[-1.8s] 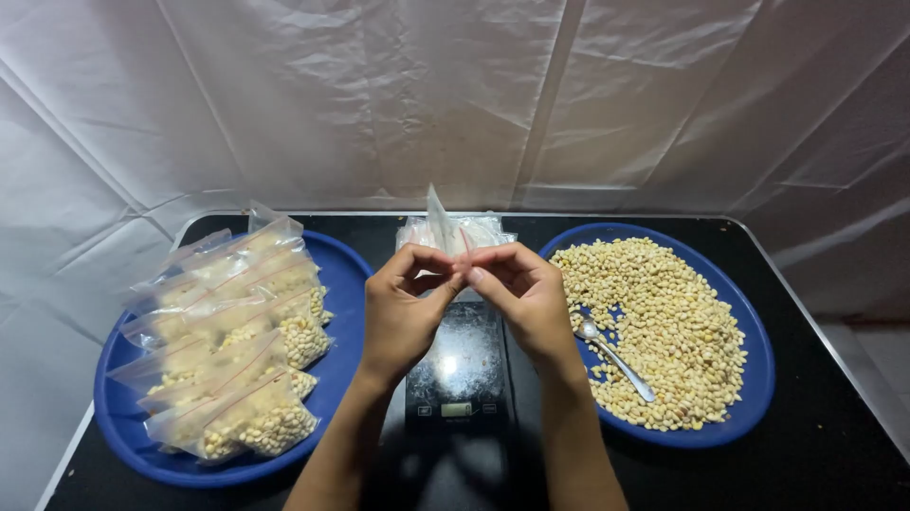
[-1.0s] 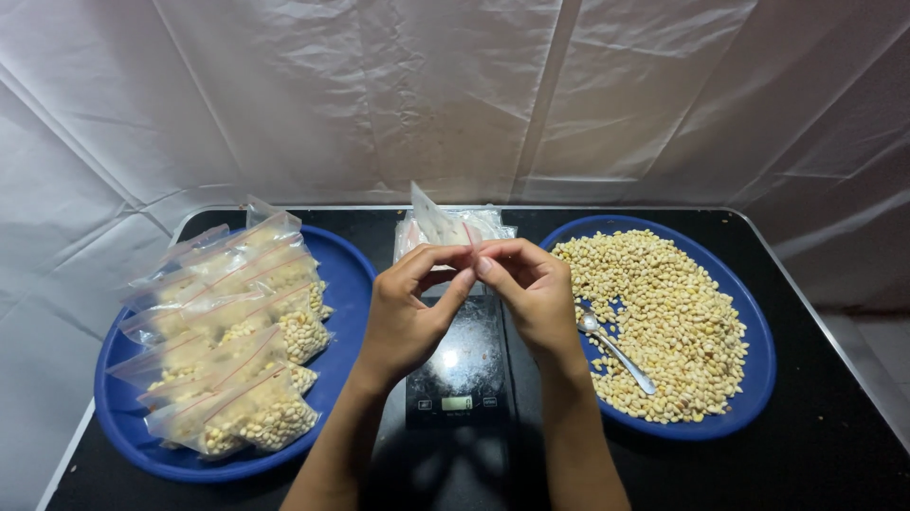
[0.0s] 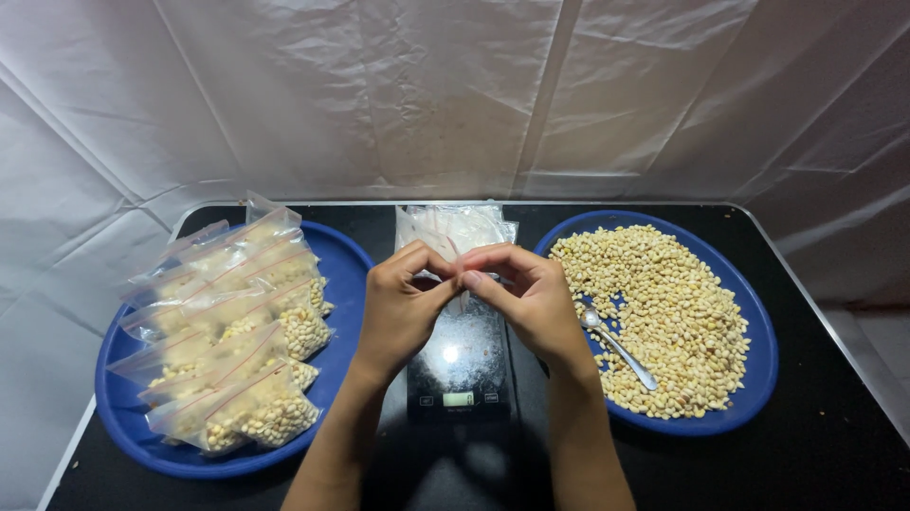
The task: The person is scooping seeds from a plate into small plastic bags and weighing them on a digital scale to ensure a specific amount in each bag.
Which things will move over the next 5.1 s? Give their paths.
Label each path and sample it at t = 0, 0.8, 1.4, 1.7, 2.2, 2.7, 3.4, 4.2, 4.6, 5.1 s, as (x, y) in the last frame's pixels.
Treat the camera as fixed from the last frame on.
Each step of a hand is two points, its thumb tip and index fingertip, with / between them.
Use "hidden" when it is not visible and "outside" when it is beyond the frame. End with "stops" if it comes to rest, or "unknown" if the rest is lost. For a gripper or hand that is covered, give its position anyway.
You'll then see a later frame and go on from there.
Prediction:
small clear zip bag: (446, 253) (449, 251) (433, 242) (432, 241) (440, 235) (450, 224) (496, 215) (471, 244) (468, 246) (463, 242)
left hand: (473, 273)/(456, 276) (479, 291)/(462, 288) (476, 278)/(470, 263) (476, 279)/(473, 269) (459, 264)/(451, 272) (466, 267)/(462, 274) (507, 315)/(502, 318) (430, 235)/(426, 237) (437, 240)/(426, 246) (430, 234)/(420, 244)
right hand: (463, 278)/(465, 266) (466, 278)/(463, 279) (478, 261)/(474, 261) (481, 264)/(478, 264) (488, 256)/(484, 256) (481, 252)/(495, 245) (533, 238)/(547, 237) (512, 248)/(538, 253) (534, 263)/(519, 233) (518, 253)/(509, 257)

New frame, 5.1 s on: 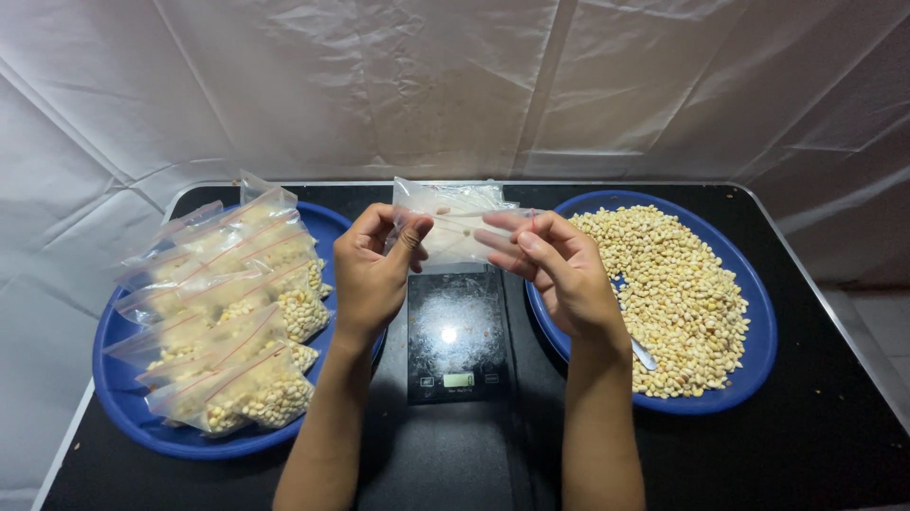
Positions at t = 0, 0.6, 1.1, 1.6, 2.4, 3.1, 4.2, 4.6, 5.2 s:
small clear zip bag: (466, 224) (467, 224) (469, 242) (484, 229) (479, 258) (489, 273) (493, 300) (490, 306) (471, 277)
left hand: (432, 216)/(422, 226) (436, 215)/(423, 198) (431, 213)/(420, 208) (459, 248)/(443, 218) (516, 283)/(487, 213) (523, 291)/(504, 238) (522, 309)/(484, 270) (522, 303)/(505, 267) (507, 285)/(476, 245)
right hand: (523, 235)/(513, 239) (527, 232)/(521, 238) (524, 243)/(518, 249) (554, 231)/(545, 234) (489, 249)/(476, 258) (489, 265)/(480, 300) (516, 275)/(517, 262) (497, 283)/(508, 277) (536, 265)/(549, 246)

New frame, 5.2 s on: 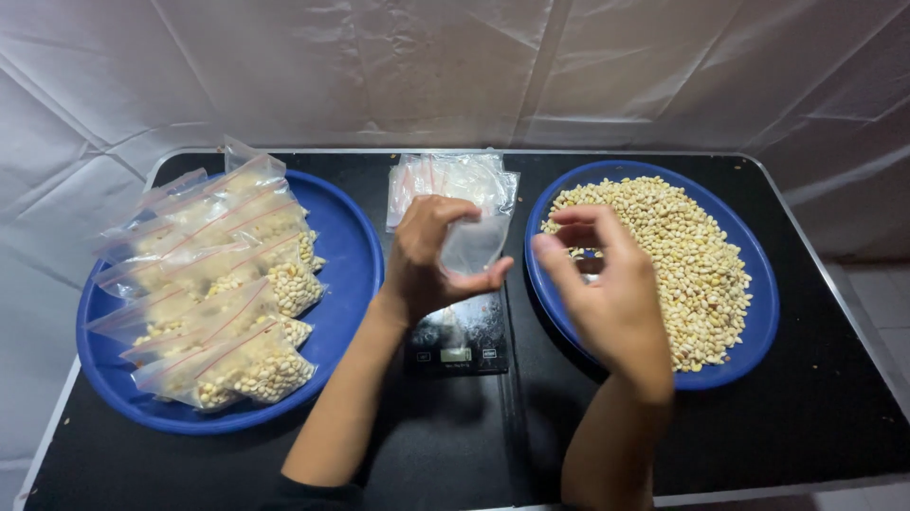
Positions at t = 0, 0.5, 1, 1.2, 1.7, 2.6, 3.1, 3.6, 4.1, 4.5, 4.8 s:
small clear zip bag: (471, 250) (446, 218) (458, 223) (464, 225) (463, 226) (487, 256) (494, 261) (491, 256) (474, 256) (457, 255) (457, 254)
metal spoon: (587, 275) (614, 296) (607, 261) (624, 236) (605, 215) (634, 239) (583, 228) (518, 232) (548, 220) (652, 286) (613, 275)
left hand: (509, 259)/(477, 216) (475, 214)/(445, 185) (489, 231)/(464, 187) (494, 236)/(471, 189) (494, 240)/(468, 189) (511, 268)/(491, 214) (517, 275)/(495, 220) (514, 268)/(486, 220) (507, 262)/(478, 220) (484, 260)/(460, 212) (480, 266)/(458, 212)
right hand: (541, 238)/(555, 218) (612, 290)/(620, 285) (615, 264)/(613, 258) (638, 233)/(629, 232) (610, 224)/(607, 225) (627, 243)/(622, 235) (582, 237)/(570, 225) (535, 236)/(526, 234) (576, 224)/(570, 231) (662, 286)/(661, 286) (619, 283)/(616, 275)

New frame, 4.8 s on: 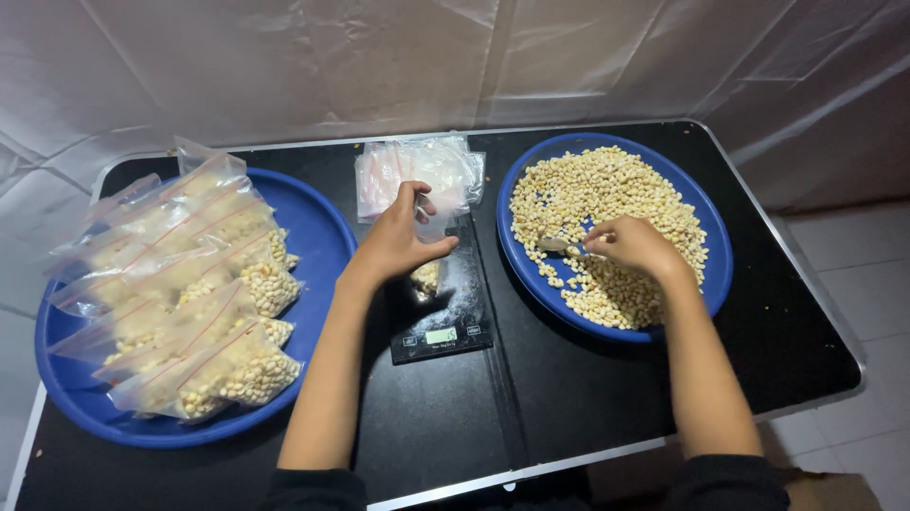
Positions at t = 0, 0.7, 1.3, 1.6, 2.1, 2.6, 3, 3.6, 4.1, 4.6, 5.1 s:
small clear zip bag: (429, 238) (441, 244) (455, 243) (454, 242) (454, 243) (448, 249) (448, 239) (452, 235) (449, 240) (449, 242) (442, 255)
metal spoon: (580, 244) (565, 218) (571, 216) (555, 210) (505, 214) (463, 219) (606, 232) (598, 211) (604, 199) (558, 199) (477, 222)
left hand: (453, 247)/(426, 196) (464, 249)/(437, 195) (474, 252)/(450, 186) (475, 254)/(444, 181) (471, 257)/(440, 174) (470, 254)/(441, 176) (465, 250)/(438, 178) (473, 248)/(444, 177) (470, 246)/(440, 181) (470, 252)/(444, 183) (466, 267)/(432, 192)
right hand: (587, 251)/(584, 244) (563, 226)/(563, 219) (582, 220)/(579, 213) (563, 218)/(559, 209) (517, 217)/(513, 210) (472, 240)/(470, 235) (621, 245)/(618, 254) (604, 212)/(597, 211) (606, 200)/(602, 200) (574, 201)/(568, 199) (490, 221)/(492, 222)

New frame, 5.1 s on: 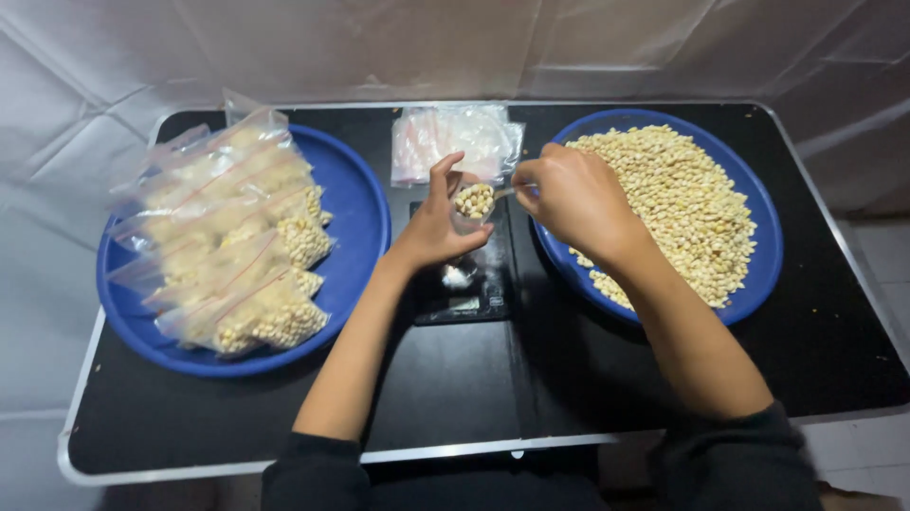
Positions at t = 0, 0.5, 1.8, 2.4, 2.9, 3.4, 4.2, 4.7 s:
metal spoon: (508, 190) (531, 186) (640, 228) (618, 191) (629, 190) (613, 190) (509, 213) (748, 275)
left hand: (492, 236)/(465, 156) (479, 241)/(444, 167) (481, 239)/(448, 179) (487, 237)/(456, 179) (491, 233)/(463, 175) (492, 234)/(467, 177) (489, 237)/(465, 176) (486, 239)/(461, 182)
right hand: (521, 190)/(522, 191) (562, 198)/(570, 188) (662, 230)/(661, 227) (651, 195)/(644, 190) (682, 195)/(662, 189) (688, 182)/(658, 181) (531, 222)/(521, 218) (823, 269)/(790, 276)

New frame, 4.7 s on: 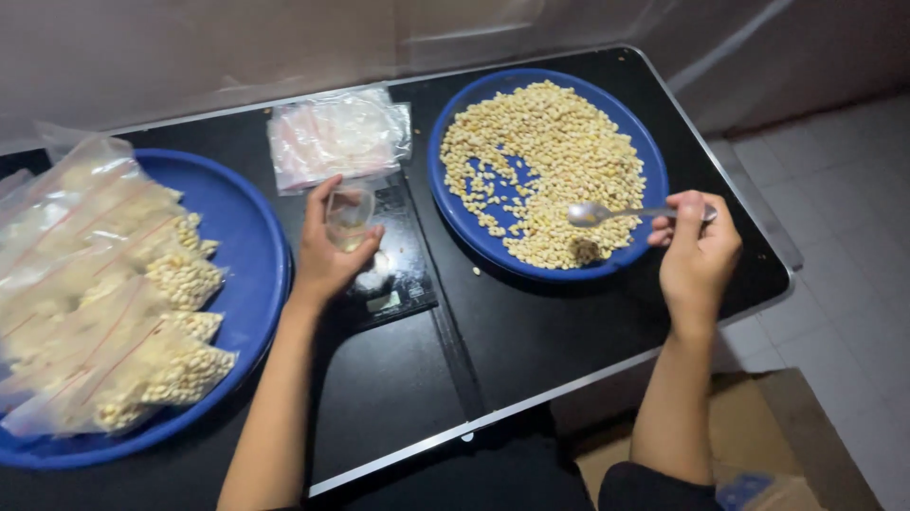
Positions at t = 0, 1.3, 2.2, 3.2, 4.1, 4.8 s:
metal spoon: (637, 213) (588, 206) (469, 174) (450, 178) (603, 248) (561, 228)
right hand: (695, 194)/(672, 205) (641, 203)/(621, 201) (524, 148)/(498, 155) (505, 176)/(484, 180) (650, 237)/(628, 243) (614, 218)/(591, 220)

